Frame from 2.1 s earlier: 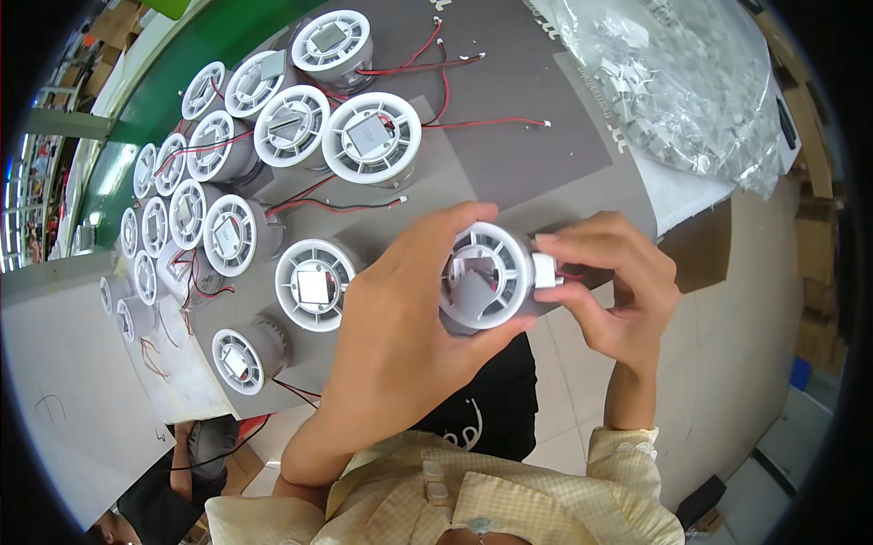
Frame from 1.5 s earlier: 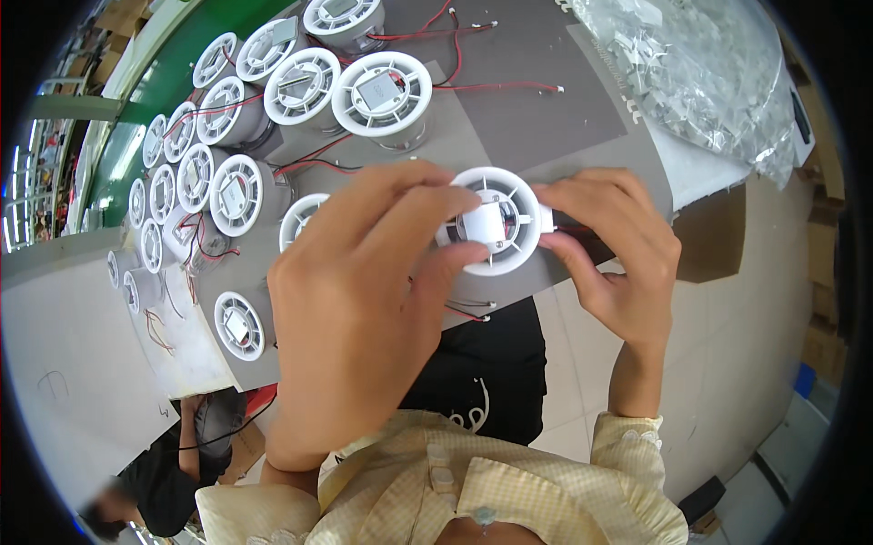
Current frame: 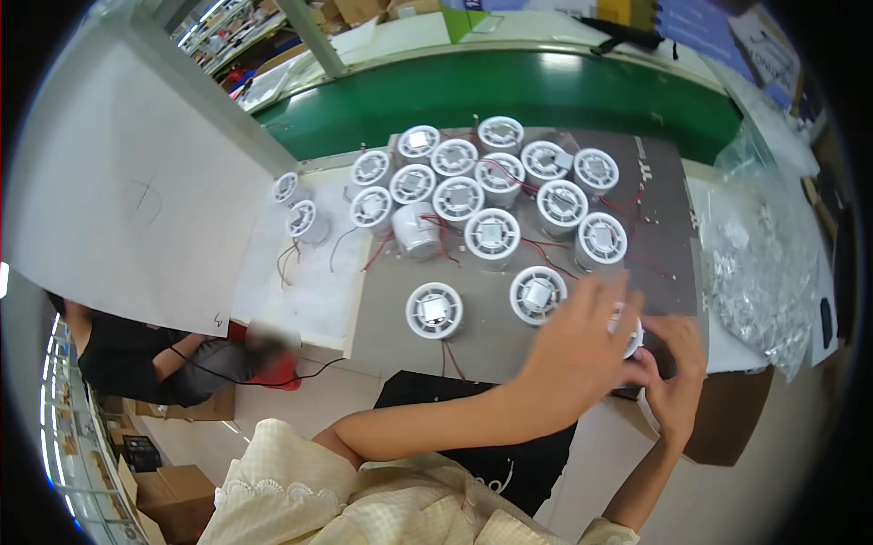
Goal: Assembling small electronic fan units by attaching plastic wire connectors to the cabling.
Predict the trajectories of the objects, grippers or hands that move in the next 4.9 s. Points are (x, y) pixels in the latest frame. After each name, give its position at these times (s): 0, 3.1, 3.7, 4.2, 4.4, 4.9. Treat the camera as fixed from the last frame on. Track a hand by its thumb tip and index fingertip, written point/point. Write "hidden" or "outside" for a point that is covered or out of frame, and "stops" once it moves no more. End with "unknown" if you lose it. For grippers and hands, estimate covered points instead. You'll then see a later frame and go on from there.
white round fan unit with wires: (626, 331) (283, 187) (348, 119) (348, 120) (336, 125) hidden
small white plastic connector: hidden (300, 162) (361, 115) (357, 117) (348, 121) hidden
left hand: (628, 360)/(629, 289) (299, 193)/(278, 149) (360, 133)/(359, 104) (355, 129)/(361, 108) (339, 125)/(343, 95) (323, 227)/(293, 206)

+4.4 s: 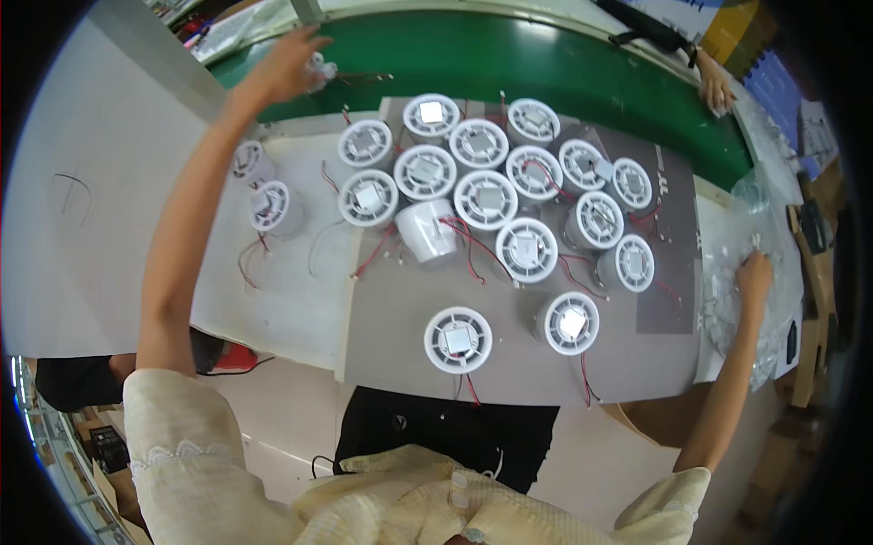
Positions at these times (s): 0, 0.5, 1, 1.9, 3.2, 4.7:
white round fan unit with wires: (315, 74) hidden hidden (348, 132) hidden hidden
white round fan unit with wires: (274, 208) (277, 194) (279, 255) (288, 245) stops
left hand: (317, 74)/(327, 39) (298, 207)/(259, 178) (292, 279)/(271, 212) (428, 382)/(480, 336) (636, 339)/(641, 336) (657, 345)/(665, 313)
right hand: (750, 261)/(753, 261) (753, 259)/(756, 243) (759, 272)/(756, 237) (650, 358)/(672, 331) (654, 357)/(676, 333) (667, 367)/(688, 332)

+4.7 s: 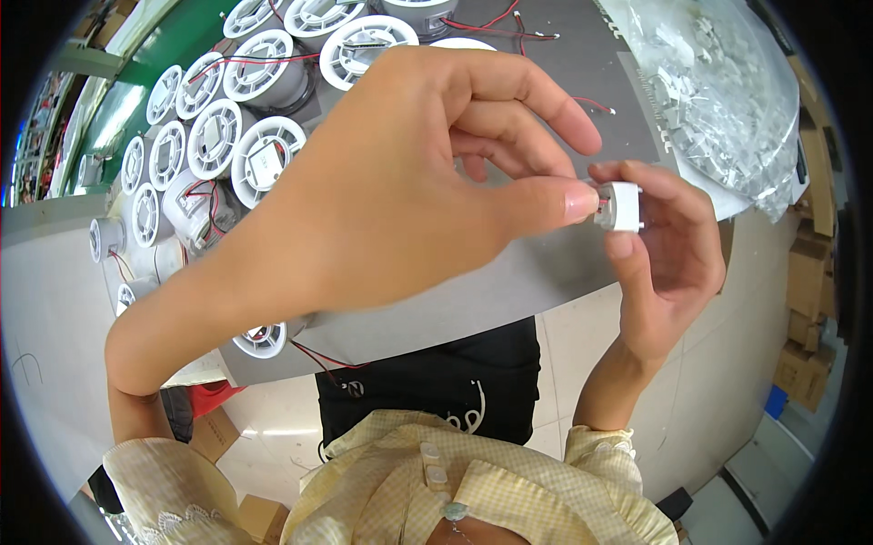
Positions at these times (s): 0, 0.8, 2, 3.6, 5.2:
white round fan unit with wires: hidden hidden (405, 211) (471, 239) (148, 540)
small white plastic connector: (621, 206) (616, 193) (507, 217) (529, 242) outside
left hand: (563, 208)/(565, 142) (564, 190)/(559, 118) (359, 259)/(417, 158) (423, 267)/(491, 214) unknown
right hand: (609, 239)/(631, 163) (597, 218)/(632, 158) (520, 234)/(522, 200) (534, 253)/(537, 222) unknown

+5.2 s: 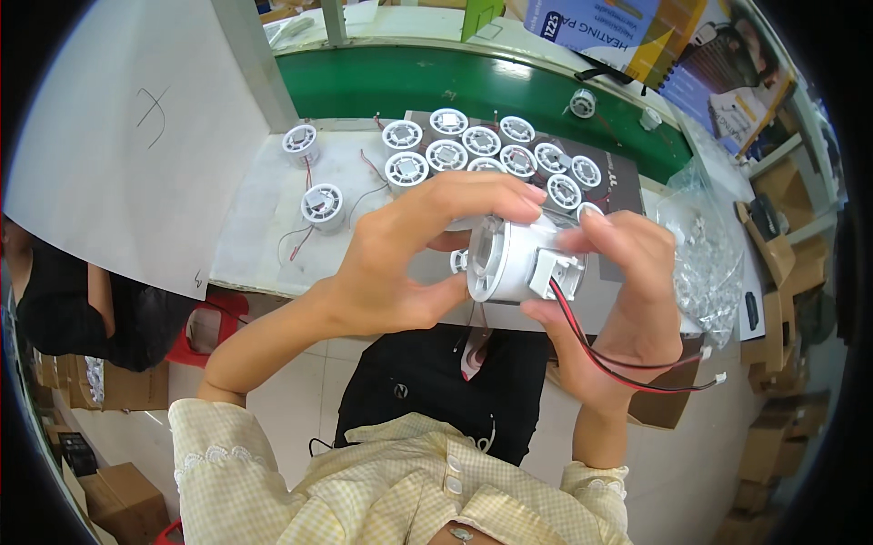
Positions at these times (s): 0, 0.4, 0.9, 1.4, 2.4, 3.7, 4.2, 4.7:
white round fan unit with wires: (516, 259) (489, 256) (381, 215) (267, 184) (291, 84) stops
white round fan unit with wires: (582, 104) (582, 104) (582, 104) (582, 104) (558, 95) (558, 284) (558, 265) (564, 271)
small white plastic connector: (554, 274) (546, 265) (435, 208) (277, 166) hidden hidden hidden hidden
left hand: (489, 272)/(529, 205) (471, 264)/(504, 199) (385, 222)/(362, 166) (268, 212)/(258, 166) (544, 93)/(572, 78) (556, 283)/(542, 250) (557, 282)/(546, 246) (559, 293)/(562, 259)
right hand: (510, 317)/(587, 219) (518, 287)/(554, 215) (440, 238)/(455, 121) (605, 262)/(633, 206) (664, 239)/(669, 233) (691, 230)/(693, 224) (693, 222)/(697, 212) unknown

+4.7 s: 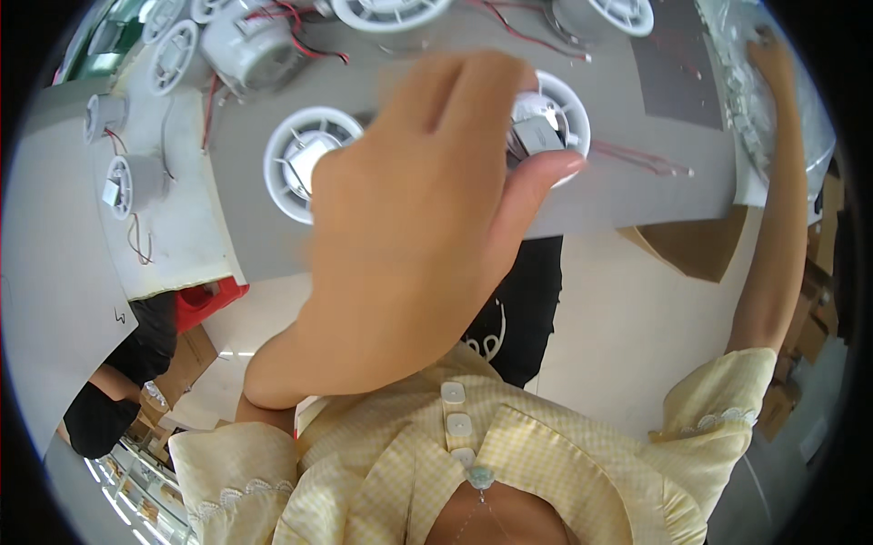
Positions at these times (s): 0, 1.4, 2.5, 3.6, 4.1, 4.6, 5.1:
white round fan unit with wires: (548, 125) hidden (431, 85) stops
small white plastic connector: hidden (666, 106) (655, 107) (631, 114) (622, 101) (627, 75) (684, 80)
left hand: (545, 169)/(538, 90) (531, 157)/(561, 82) (554, 159)/(576, 144) (543, 144)/(601, 111) (633, 138)/(626, 122) (637, 88)/(628, 77) (639, 109)/(636, 90)

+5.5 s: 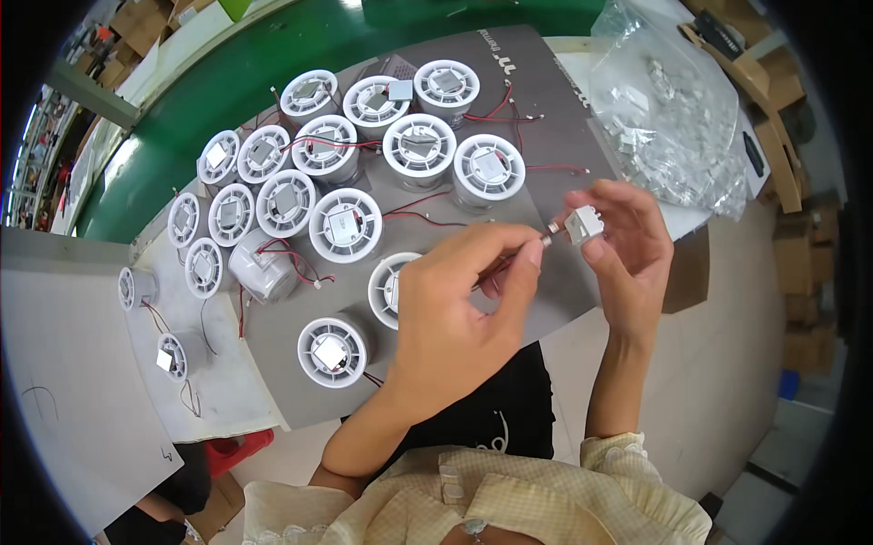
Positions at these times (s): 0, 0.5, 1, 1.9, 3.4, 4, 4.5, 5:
white round fan unit with wires: (397, 290) (397, 290) (397, 290) (397, 290) (473, 323) (493, 320) (183, 149) (159, 166)
small white plastic connector: (584, 225) (589, 234) (575, 262) (559, 257) (520, 308) (528, 297) (210, 98) (171, 146)
left hand: (527, 252)/(531, 238) (542, 259)/(539, 261) (549, 271)/(540, 274) (523, 286)/(528, 263) (492, 348)/(482, 274) (501, 345)/(496, 273) (221, 178)/(160, 118) (173, 145)/(153, 126)
right hand: (586, 244)/(595, 174) (599, 260)/(599, 217) (573, 284)/(573, 245) (561, 271)/(560, 229) (526, 322)/(523, 291) (536, 306)/(529, 281) (642, 188)/(707, 27) (629, 87)/(634, 69)

